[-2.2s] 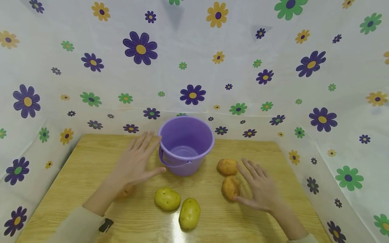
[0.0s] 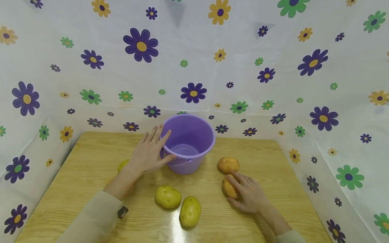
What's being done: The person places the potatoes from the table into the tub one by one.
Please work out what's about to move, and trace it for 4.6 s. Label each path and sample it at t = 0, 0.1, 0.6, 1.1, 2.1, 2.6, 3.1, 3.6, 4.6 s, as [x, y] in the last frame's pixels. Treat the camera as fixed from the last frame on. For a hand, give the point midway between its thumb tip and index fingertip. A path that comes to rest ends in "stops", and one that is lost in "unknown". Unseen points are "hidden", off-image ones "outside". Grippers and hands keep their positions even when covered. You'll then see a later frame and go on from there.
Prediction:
brown potato: [231, 186] [231, 186] [231, 186] [231, 182] [229, 169] [227, 163] [223, 156] [217, 151] [205, 138]
right hand: [227, 185] [227, 185] [227, 185] [228, 181] [226, 168] [223, 162] [220, 156] [215, 151] [202, 140]

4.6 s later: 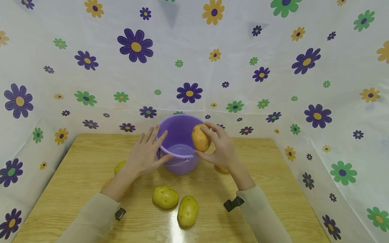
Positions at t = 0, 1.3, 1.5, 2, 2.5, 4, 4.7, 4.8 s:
brown potato: [201, 138] [188, 134] [187, 134] [186, 136] [182, 153] stops
right hand: [199, 140] [186, 136] [185, 135] [184, 136] [183, 137] [192, 138] [206, 143] [207, 144]

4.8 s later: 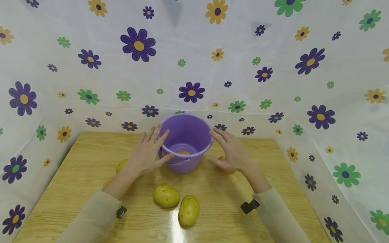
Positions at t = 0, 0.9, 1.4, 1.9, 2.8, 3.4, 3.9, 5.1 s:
brown potato: [227, 166] [227, 166] [227, 166] [227, 166] [226, 165] [227, 165] [227, 164] [227, 153]
right hand: [209, 144] [221, 158] [223, 161] [223, 162] [222, 161] [222, 162] [222, 160] [222, 151]

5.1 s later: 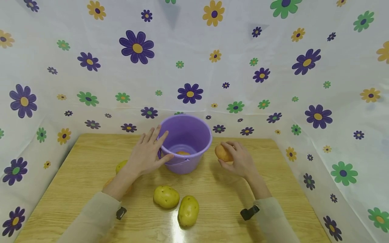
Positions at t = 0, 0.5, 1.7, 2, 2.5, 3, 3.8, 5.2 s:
brown potato: [224, 153] [223, 149] [220, 138] [217, 137] [210, 135] [204, 134] [197, 132] [191, 135]
right hand: [221, 151] [220, 147] [216, 137] [214, 136] [207, 134] [201, 134] [194, 132] [188, 135]

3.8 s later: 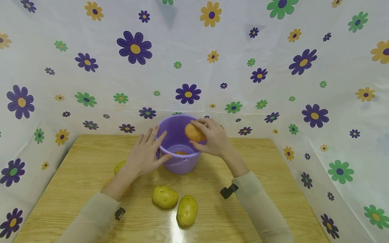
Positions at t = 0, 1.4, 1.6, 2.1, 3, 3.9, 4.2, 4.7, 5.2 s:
brown potato: [195, 132] [189, 135] [189, 135] [189, 144] [187, 147] stops
right hand: [192, 132] [186, 135] [186, 135] [186, 135] [189, 138] [194, 153] [194, 161] [193, 176] [191, 192]

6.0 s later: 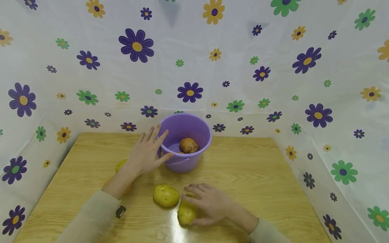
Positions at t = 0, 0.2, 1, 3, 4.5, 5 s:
long yellow-green potato: [188, 211] [188, 211] [187, 211] [192, 201] [194, 171] [193, 164]
right hand: [187, 207] [186, 209] [183, 214] [190, 203] [190, 173] [188, 166]

